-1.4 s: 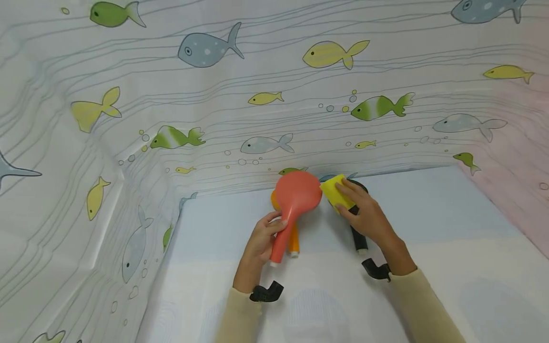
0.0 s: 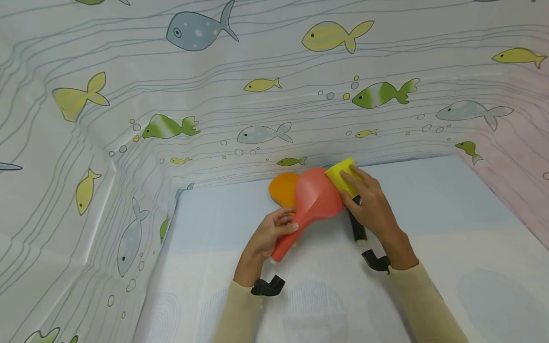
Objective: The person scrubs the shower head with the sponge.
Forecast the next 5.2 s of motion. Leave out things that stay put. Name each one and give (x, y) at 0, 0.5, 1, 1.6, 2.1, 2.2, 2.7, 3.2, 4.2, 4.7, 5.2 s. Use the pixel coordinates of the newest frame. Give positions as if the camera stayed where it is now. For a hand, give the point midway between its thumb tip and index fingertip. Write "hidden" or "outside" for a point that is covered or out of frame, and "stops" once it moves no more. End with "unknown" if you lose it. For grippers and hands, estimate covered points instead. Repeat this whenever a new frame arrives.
coral pink shower head: (310, 207) (312, 208) (316, 209) (321, 217) (314, 220) (312, 221) (315, 220) (317, 214) (292, 186) (301, 199) (304, 198)
yellow sponge: (345, 178) (307, 199) (309, 198) (351, 178) (327, 186) (316, 191) (313, 195) (351, 180) (290, 212) (311, 195) (330, 180)
left hand: (295, 219) (294, 218) (299, 221) (302, 228) (301, 228) (301, 227) (302, 228) (297, 226) (280, 211) (289, 211) (292, 213)
right hand: (338, 185) (301, 213) (303, 211) (344, 181) (318, 198) (309, 205) (310, 209) (347, 181) (287, 226) (309, 205) (323, 193)

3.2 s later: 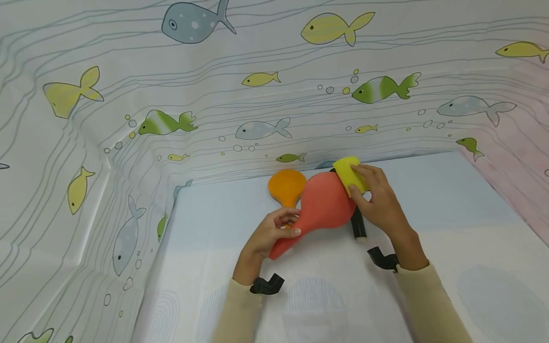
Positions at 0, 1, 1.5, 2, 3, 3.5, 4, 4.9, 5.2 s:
coral pink shower head: (317, 212) (291, 183) (301, 196) (304, 195) (302, 192) (308, 198) (306, 194) (311, 195) (325, 207)
yellow sponge: (352, 176) (289, 210) (311, 192) (331, 177) (308, 199) (348, 172) (348, 173) (356, 171) (365, 170)
left hand: (297, 223) (279, 208) (288, 208) (291, 210) (288, 211) (295, 216) (294, 214) (295, 214) (306, 225)
right hand: (347, 178) (286, 224) (309, 203) (323, 190) (305, 212) (345, 178) (346, 175) (358, 169) (368, 166)

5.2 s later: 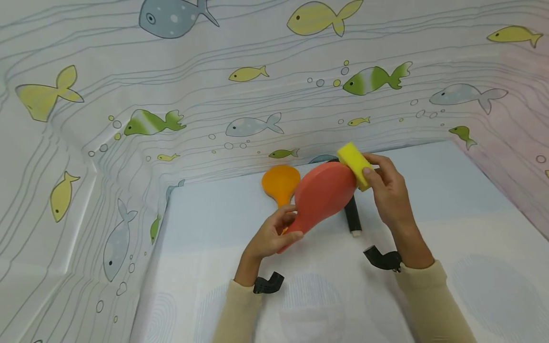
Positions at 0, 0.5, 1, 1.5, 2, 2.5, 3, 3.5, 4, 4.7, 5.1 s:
coral pink shower head: (317, 204) (315, 208) (306, 207) (301, 203) (297, 204) (287, 182) (283, 186) (294, 193) (304, 200) (308, 199) (313, 209)
yellow sponge: (356, 166) (352, 171) (306, 196) (308, 194) (309, 186) (292, 205) (292, 213) (330, 175) (341, 168) (297, 200) (322, 177)
left hand: (298, 223) (300, 227) (295, 216) (293, 215) (286, 208) (278, 203) (275, 203) (283, 207) (292, 210) (294, 209) (300, 212)
right hand: (359, 161) (351, 171) (304, 212) (306, 207) (307, 200) (291, 220) (291, 226) (326, 187) (332, 180) (295, 213) (318, 191)

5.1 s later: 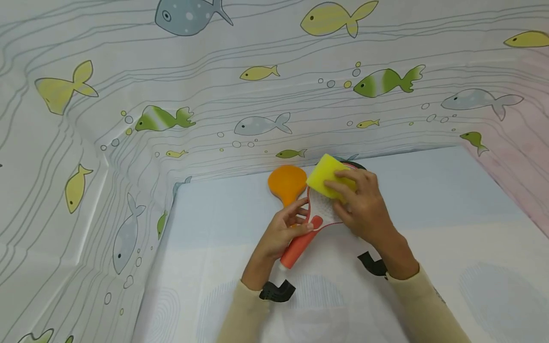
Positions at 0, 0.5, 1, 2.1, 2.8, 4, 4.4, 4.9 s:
coral pink shower head: (321, 210) (323, 206) (317, 201) (316, 205) (301, 188) (294, 194) (285, 195) (301, 203)
yellow sponge: (331, 178) (313, 189) (304, 199) (340, 175) (304, 203) (304, 205) (303, 252) (306, 205)
left hand: (308, 212) (305, 213) (301, 213) (299, 207) (286, 200) (281, 200) (271, 193) (272, 189)
right hand: (327, 192) (310, 204) (302, 213) (334, 187) (303, 217) (304, 220) (309, 260) (305, 220)

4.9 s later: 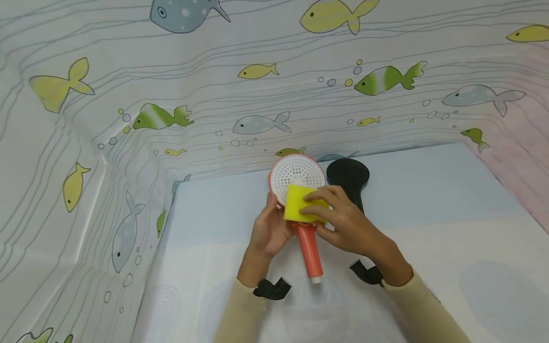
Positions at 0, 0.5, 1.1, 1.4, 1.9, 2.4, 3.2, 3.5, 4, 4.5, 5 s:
coral pink shower head: (301, 202) (285, 196) (291, 198) (289, 199) (283, 196) (283, 199) (293, 212) (275, 202) (276, 194) (296, 203) (290, 201)
yellow sponge: (305, 205) (295, 258) (303, 205) (306, 195) (303, 230) (298, 225) (302, 203) (296, 231) (293, 239) (317, 186) (302, 205)
left hand: (272, 188) (256, 185) (265, 187) (266, 186) (261, 189) (265, 189) (277, 196) (266, 192) (265, 189) (286, 202) (273, 193)
right hand: (305, 220) (302, 267) (305, 218) (304, 210) (306, 244) (305, 238) (303, 216) (300, 245) (299, 250) (314, 199) (304, 220)

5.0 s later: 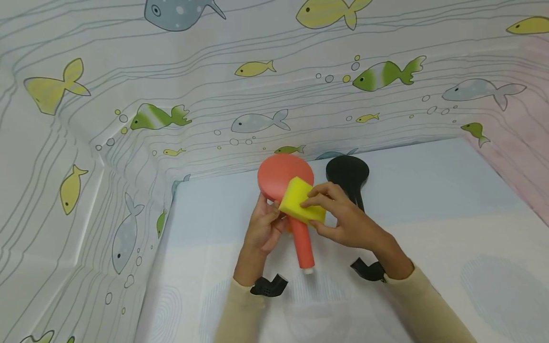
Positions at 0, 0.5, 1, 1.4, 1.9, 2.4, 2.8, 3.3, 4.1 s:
coral pink shower head: (290, 197) (277, 193) (292, 197) (295, 200) (276, 194) (278, 191) (285, 194) (262, 191) (248, 195)
yellow sponge: (302, 201) (298, 247) (306, 196) (313, 189) (295, 235) (289, 217) (298, 197) (292, 237) (337, 211)
left hand: (273, 190) (258, 188) (274, 190) (278, 191) (255, 187) (258, 186) (268, 187) (242, 187) (231, 193)
right hand: (305, 216) (304, 257) (308, 211) (312, 203) (301, 249) (293, 233) (299, 213) (296, 251) (339, 218)

